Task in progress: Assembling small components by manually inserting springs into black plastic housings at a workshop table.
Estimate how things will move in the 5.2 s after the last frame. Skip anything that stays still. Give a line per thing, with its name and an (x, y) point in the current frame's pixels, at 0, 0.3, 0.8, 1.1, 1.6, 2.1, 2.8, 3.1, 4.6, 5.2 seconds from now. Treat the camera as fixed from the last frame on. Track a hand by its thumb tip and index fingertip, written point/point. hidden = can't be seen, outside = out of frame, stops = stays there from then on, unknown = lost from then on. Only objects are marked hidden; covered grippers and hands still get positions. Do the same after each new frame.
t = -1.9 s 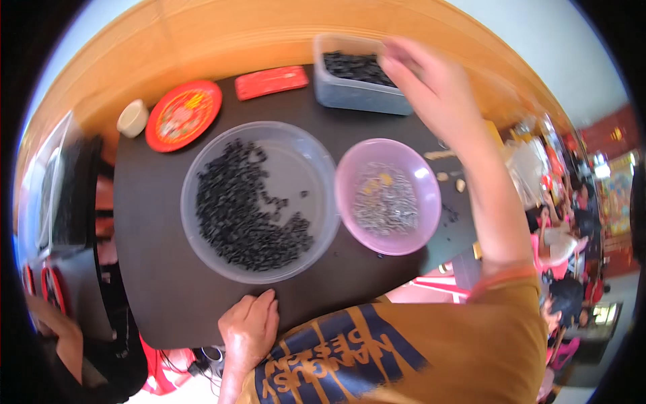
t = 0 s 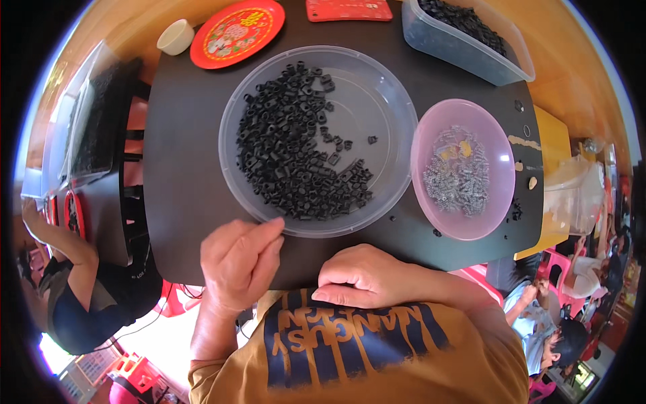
black plastic housing: hidden hidden hidden hidden hidden hidden (358, 252) (380, 250) (374, 280) (396, 246)
small metal spring: hidden hidden hidden hidden hidden hidden hidden hidden (472, 160) (409, 223)
left hand: (274, 239)/(277, 223) (322, 171)/(336, 154) (341, 153)/(344, 144) (318, 149)/(319, 136) (294, 169)/(296, 157) (323, 170)/(331, 152) (352, 257)/(352, 240) (364, 253)/(381, 238) (464, 160)/(464, 153) (401, 213)/(402, 206)
right hand: (319, 299)/(333, 292) (318, 306)/(332, 298) (318, 307)/(332, 296) (317, 305)/(333, 295) (316, 306)/(333, 296) (317, 308)/(335, 296) (367, 266)/(366, 238) (378, 263)/(377, 242) (377, 293)/(379, 283) (399, 260)/(392, 246)

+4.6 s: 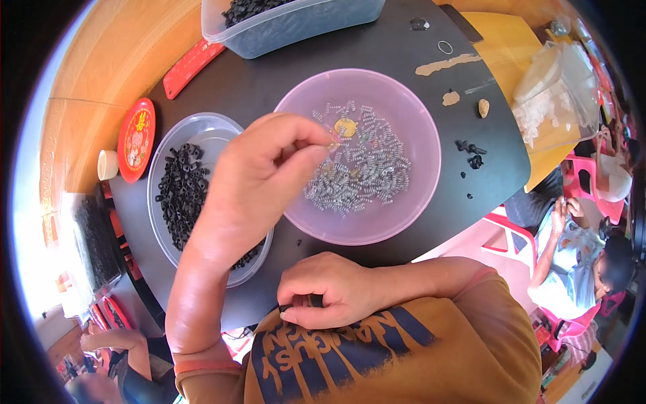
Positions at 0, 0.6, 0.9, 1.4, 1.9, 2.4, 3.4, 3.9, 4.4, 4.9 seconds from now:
black plastic housing: (285, 307) (261, 284) (291, 267) (251, 287) (247, 284) (229, 312) (252, 320) (253, 323) (255, 326) (256, 329)
small metal spring: (332, 145) (234, 273) (209, 250) (227, 286) (238, 284) (227, 313) hidden hidden hidden hidden
left hand: (316, 155)/(319, 144) (214, 272)/(231, 257) (188, 249)/(200, 235) (221, 290)/(222, 275) (234, 288)/(230, 277) (80, 267)/(115, 188) (125, 241)/(185, 196) (185, 346)/(235, 286) (250, 366)/(290, 332) (192, 174)/(191, 159)
right hand: (289, 319)/(293, 308) (268, 296)/(258, 285) (289, 282)/(285, 269) (255, 301)/(251, 284) (250, 299)/(250, 284) (237, 321)/(229, 309) (259, 329)/(259, 316) (257, 327)/(251, 311) (270, 325)/(268, 309) (264, 331)/(266, 320)

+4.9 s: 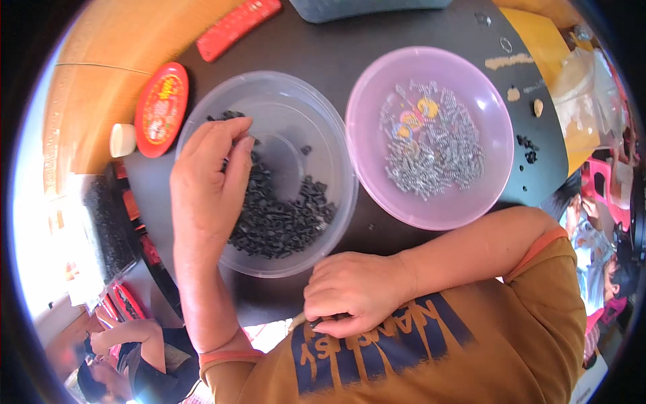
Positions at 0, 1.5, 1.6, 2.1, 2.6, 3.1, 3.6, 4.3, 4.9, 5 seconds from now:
black plastic housing: (314, 325) (300, 262) (302, 265) (299, 260) (295, 260) (294, 267) (295, 266) (299, 262) (300, 273) (300, 267)
black plastic plunger: hidden (285, 259) (286, 262) (276, 262) (285, 272) (283, 269) (287, 267) (292, 263) (288, 272) (290, 267)
left hand: (243, 144)/(242, 125) (285, 270)/(279, 254) (284, 273)/(280, 256) (277, 271)/(259, 249) (281, 282)/(273, 268) (280, 279)/(270, 262) (279, 274)/(276, 262) (279, 268)/(277, 254) (284, 283)/(279, 263) (282, 279)/(280, 260)
right hand: (322, 327)/(327, 316) (307, 278)/(297, 263) (309, 278)/(297, 261) (305, 280)/(301, 260) (301, 286)/(301, 263) (301, 286)/(301, 267) (301, 283)/(296, 263) (304, 276)/(303, 256) (304, 283)/(304, 265) (304, 282)/(314, 262)

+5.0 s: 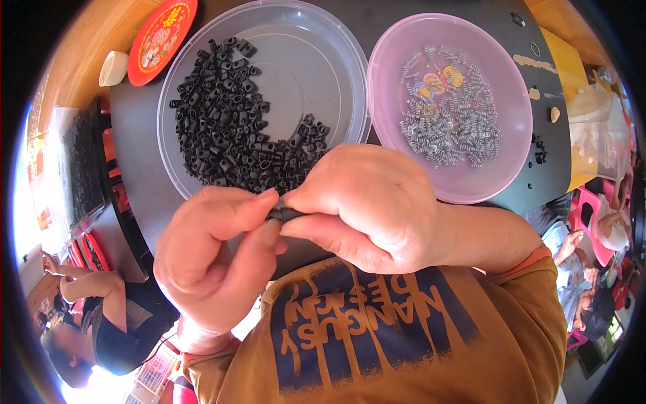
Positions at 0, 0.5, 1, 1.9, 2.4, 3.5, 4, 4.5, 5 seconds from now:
black plastic housing: (290, 214) (296, 227) (280, 196) (260, 164) hidden hidden hidden hidden hidden
black plastic plunger: (276, 214) (285, 227) (272, 199) (251, 157) hidden hidden hidden hidden hidden
left hand: (263, 229)/(266, 202) (271, 232)/(277, 207) (286, 214)/(267, 175) (257, 174)/(246, 126) unknown
right hand: (291, 234)/(310, 207) (291, 241)/(301, 215) (300, 209)/(288, 201) (302, 168)/(266, 192) (275, 257)/(278, 247) (318, 295)/(309, 284) (309, 284)/(307, 276) (314, 281)/(311, 273) (347, 255)/(340, 246)

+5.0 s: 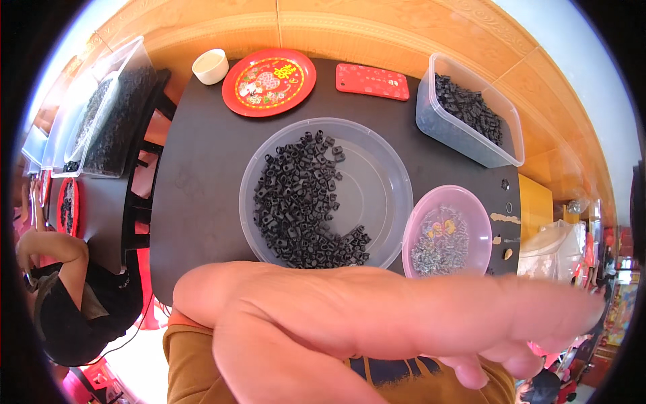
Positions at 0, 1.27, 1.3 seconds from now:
left hand: outside outside/(467, 392) outside/(469, 386)
right hand: (350, 325)/(345, 318) (338, 320)/(331, 315) (338, 320)/(331, 315)

